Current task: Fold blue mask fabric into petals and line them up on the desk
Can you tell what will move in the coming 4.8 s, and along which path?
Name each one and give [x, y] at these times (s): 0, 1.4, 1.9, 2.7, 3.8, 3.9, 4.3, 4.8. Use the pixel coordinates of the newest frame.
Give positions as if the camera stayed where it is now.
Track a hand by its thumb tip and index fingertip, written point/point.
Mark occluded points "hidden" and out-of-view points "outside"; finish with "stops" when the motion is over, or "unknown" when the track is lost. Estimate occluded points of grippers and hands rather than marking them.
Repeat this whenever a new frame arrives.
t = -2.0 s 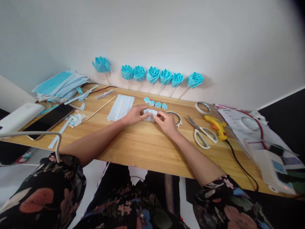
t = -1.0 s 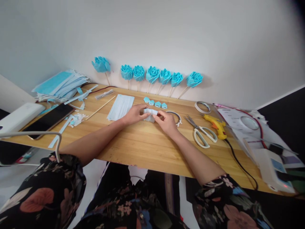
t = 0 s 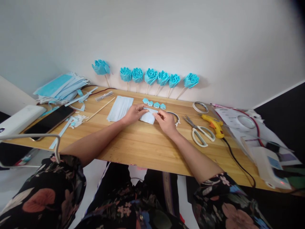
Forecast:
left hand: [150, 110]/[148, 111] [145, 109]/[151, 110] [150, 112]/[149, 115] [150, 113]/[149, 115] [151, 113]/[141, 119] [150, 114]/[142, 119] [152, 114]/[142, 119] [153, 113]/[148, 116]
right hand: [153, 113]/[158, 119] [153, 113]/[153, 114] [152, 115]/[151, 113] [152, 115]/[152, 118] stops

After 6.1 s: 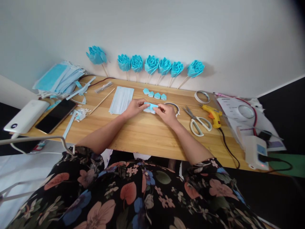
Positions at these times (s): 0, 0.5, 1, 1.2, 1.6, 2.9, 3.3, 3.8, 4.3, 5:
left hand: [151, 104]/[146, 108] [147, 99]/[147, 103] [148, 112]/[152, 104] [148, 111]/[150, 105] [148, 107]/[147, 107] [150, 107]/[152, 100] [148, 102]/[150, 99] [148, 99]/[152, 102] [151, 106]/[152, 101] [149, 105]/[149, 108]
right hand: [153, 107]/[156, 112] [155, 106]/[157, 112] [151, 110]/[151, 107] [152, 109]/[151, 107] [157, 104]/[155, 104] [153, 108]/[151, 107] [156, 106]/[151, 103] [156, 107]/[156, 110] [154, 107]/[158, 111] [155, 107]/[152, 105]

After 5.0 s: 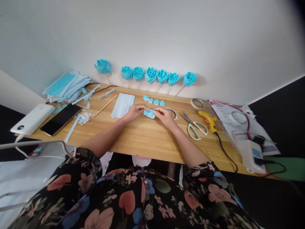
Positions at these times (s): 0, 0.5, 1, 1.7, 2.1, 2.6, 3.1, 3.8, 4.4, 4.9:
left hand: [148, 110]/[148, 113] [150, 112]/[149, 112] [149, 115]/[152, 112] [150, 113]/[150, 112] [150, 109]/[147, 111] [150, 107]/[145, 112] [148, 106]/[147, 111] [144, 100]/[147, 109] [151, 114]/[150, 111] [149, 113]/[147, 113]

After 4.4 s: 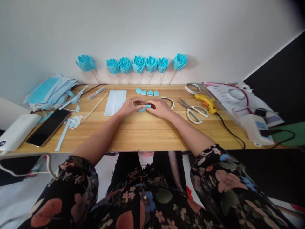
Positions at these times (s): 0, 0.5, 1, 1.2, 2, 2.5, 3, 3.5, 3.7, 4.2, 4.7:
small blue and white mask fabric piece: [144, 108] [145, 107] [144, 103] [145, 105] [145, 105] [146, 102] [145, 105] [145, 102] [145, 103] [144, 105] [145, 101]
left hand: [146, 106]/[145, 104] [144, 106]/[143, 106] [141, 103]/[140, 102] [141, 106]/[142, 101] [143, 108]/[144, 103] [142, 103]/[142, 103] [145, 106]/[145, 103] [142, 101]/[141, 104] [142, 104]/[143, 102] [142, 106]/[145, 102] [141, 97]/[141, 101]
right hand: [147, 109]/[144, 106] [146, 106]/[146, 106] [148, 102]/[147, 104] [148, 106]/[146, 103] [147, 107]/[145, 104] [149, 103]/[148, 104] [148, 106]/[145, 104] [149, 102]/[147, 102] [149, 104]/[146, 102] [147, 106]/[144, 102] [150, 102]/[147, 101]

